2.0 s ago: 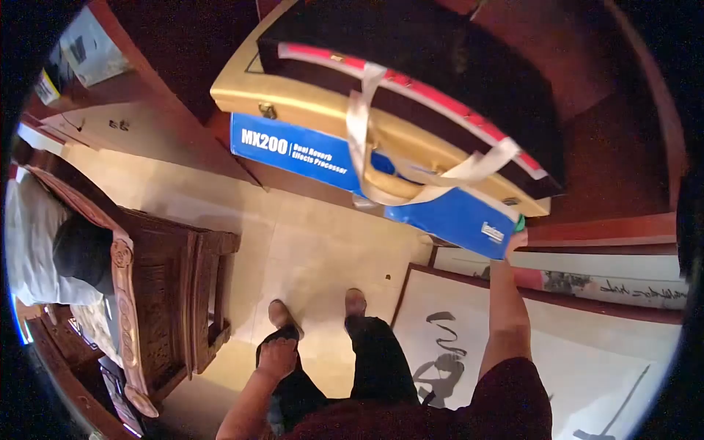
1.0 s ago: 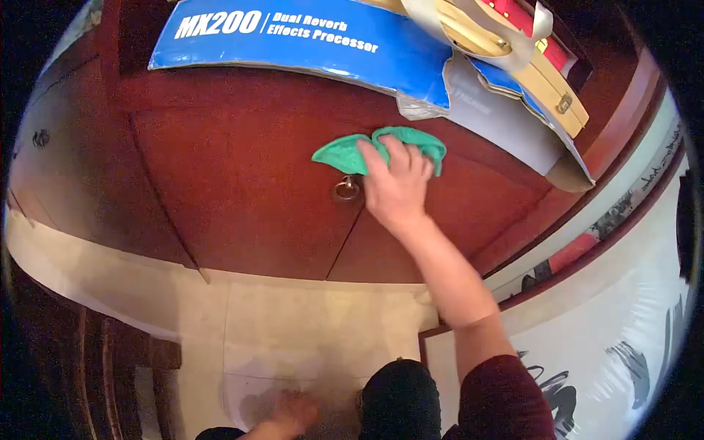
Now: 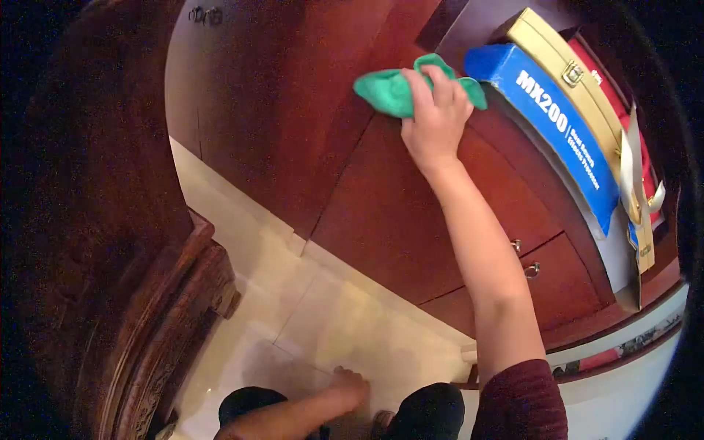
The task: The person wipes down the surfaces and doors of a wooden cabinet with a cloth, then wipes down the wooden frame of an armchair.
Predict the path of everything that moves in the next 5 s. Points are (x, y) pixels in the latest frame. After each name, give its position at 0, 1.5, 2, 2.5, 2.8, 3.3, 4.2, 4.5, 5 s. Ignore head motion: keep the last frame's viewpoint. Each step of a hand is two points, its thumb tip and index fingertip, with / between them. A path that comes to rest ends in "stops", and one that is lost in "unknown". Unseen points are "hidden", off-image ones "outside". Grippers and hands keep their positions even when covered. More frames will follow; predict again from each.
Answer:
green cleaning cloth: (409, 90) (322, 216) (364, 73) (336, 125) (389, 67) (532, 189) (370, 201) (386, 203) (335, 225)
left hand: (361, 393)/(359, 389) (361, 399)/(361, 396) (363, 396)/(364, 390) (362, 396)/(359, 393) (364, 399)/(364, 392) (357, 399)/(357, 395) (368, 405)/(369, 399) stops
right hand: (417, 99)/(406, 72) (320, 239)/(309, 234) (354, 97)/(345, 88) (337, 156)/(322, 145) (393, 88)/(379, 71) (539, 210)/(542, 188) (379, 223)/(367, 205) (386, 223)/(371, 207) (334, 239)/(321, 225)

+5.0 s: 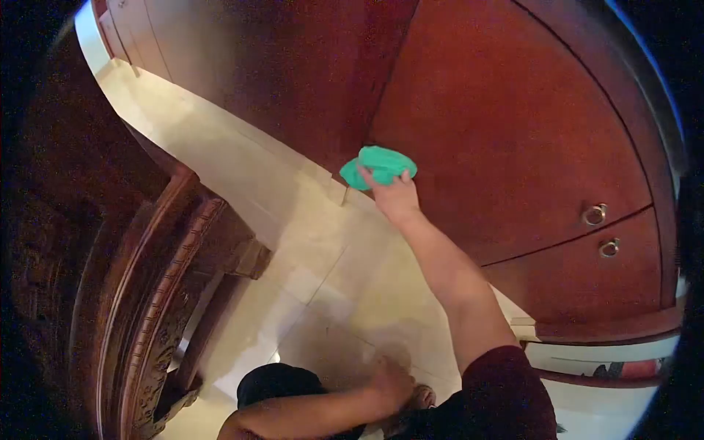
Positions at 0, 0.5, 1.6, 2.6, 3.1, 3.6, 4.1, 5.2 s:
green cleaning cloth: (377, 167) (393, 208) (404, 209) (461, 226) (456, 8) (647, 218) (633, 211) (464, 248)
left hand: (403, 390)/(399, 385) (400, 392)/(396, 387) (414, 402)/(406, 392) (404, 396)/(402, 390) (407, 388)/(402, 380) (405, 396)/(404, 389) (400, 394)/(402, 384) (396, 400)/(397, 392)
right hand: (376, 185)/(361, 168) (399, 231)/(396, 225) (410, 231)/(400, 222) (467, 249)/(456, 242) (467, 50)/(438, 25) (638, 231)/(645, 199) (623, 224)/(633, 198) (460, 265)/(451, 255)

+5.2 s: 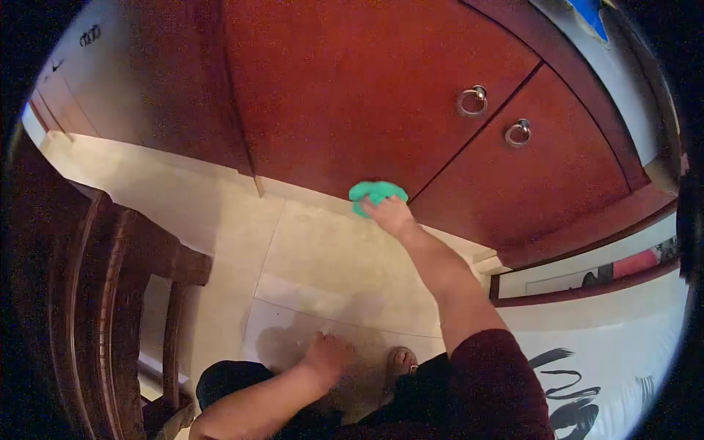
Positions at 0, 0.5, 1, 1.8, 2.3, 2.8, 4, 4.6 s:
green cleaning cloth: (376, 196) (571, 83) (471, 145) (436, 160) (454, 186) (415, 217) (488, 166) (493, 150)
left hand: (342, 361)/(343, 353) (351, 368)/(351, 362) (350, 369)/(355, 359) (349, 366)/(352, 358) (345, 375)/(346, 367) (345, 374)/(349, 365) (359, 360)/(357, 352) (349, 355)/(349, 351)
right hand: (378, 214)/(367, 207) (555, 100)/(548, 57) (457, 162)/(451, 136) (431, 172)/(415, 154) (449, 200)/(442, 179) (416, 232)/(398, 220) (481, 171)/(490, 150) (479, 147)/(488, 137)

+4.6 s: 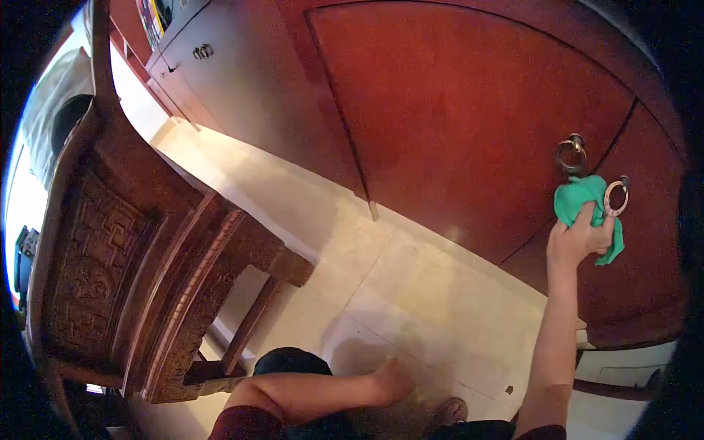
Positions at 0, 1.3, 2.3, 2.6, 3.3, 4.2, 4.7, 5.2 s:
green cleaning cloth: (587, 211) (647, 276) (654, 199) hidden (634, 336) hidden (623, 331) (596, 332)
left hand: (396, 391)/(398, 387) (401, 401)/(412, 387) (390, 394)/(396, 379) (391, 394)/(395, 380) (400, 398)/(409, 383) (406, 400)/(414, 385) (391, 403)/(404, 387) (377, 403)/(382, 387)
right hand: (574, 207)/(584, 196) (657, 274)/(661, 265) (640, 214)/(648, 184) unknown

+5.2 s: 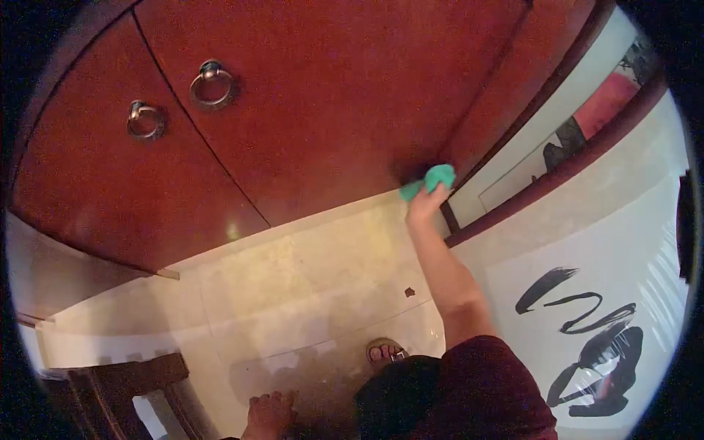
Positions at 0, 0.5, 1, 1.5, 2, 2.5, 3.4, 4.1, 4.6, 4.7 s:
green cleaning cloth: (431, 180) (355, 195) (330, 208) (265, 276) (266, 264) (299, 265) (445, 149) (409, 125) (313, 214) (345, 198)
left hand: (296, 415)/(285, 400) (294, 409)/(294, 400) (294, 416)/(298, 401) (237, 329)/(238, 314) (200, 292)/(204, 286) (324, 305)/(323, 270) (306, 381)/(312, 356) (265, 412)/(268, 393) (275, 407)/(271, 388) (271, 406)/(267, 387)
right hand: (426, 181)/(434, 174) (350, 197)/(359, 189) (337, 195)/(337, 196) (270, 239)/(248, 249) (337, 222)/(326, 215) (309, 282)/(301, 283) (404, 125)/(413, 120) (409, 96)/(397, 108) (317, 188)/(318, 195) (341, 180)/(347, 185)

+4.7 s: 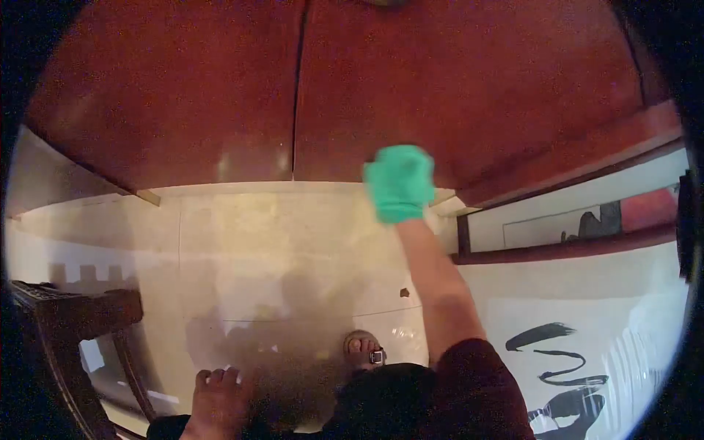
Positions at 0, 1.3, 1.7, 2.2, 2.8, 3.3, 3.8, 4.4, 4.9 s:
green cleaning cloth: (400, 183) (554, 90) (488, 99) (543, 27) (620, 99) (609, 84) (642, 95) hidden hidden
left hand: (251, 397)/(251, 375) (246, 399)/(247, 372) (238, 404)/(243, 381) (241, 405)/(241, 377) (241, 406)/(241, 375) (239, 406)/(239, 376) (249, 397)/(249, 374) (237, 397)/(243, 377) (240, 407)/(240, 388)
right hand: (403, 161)/(408, 169) (501, 55)/(510, 60) (436, 62)/(438, 82) outside unknown

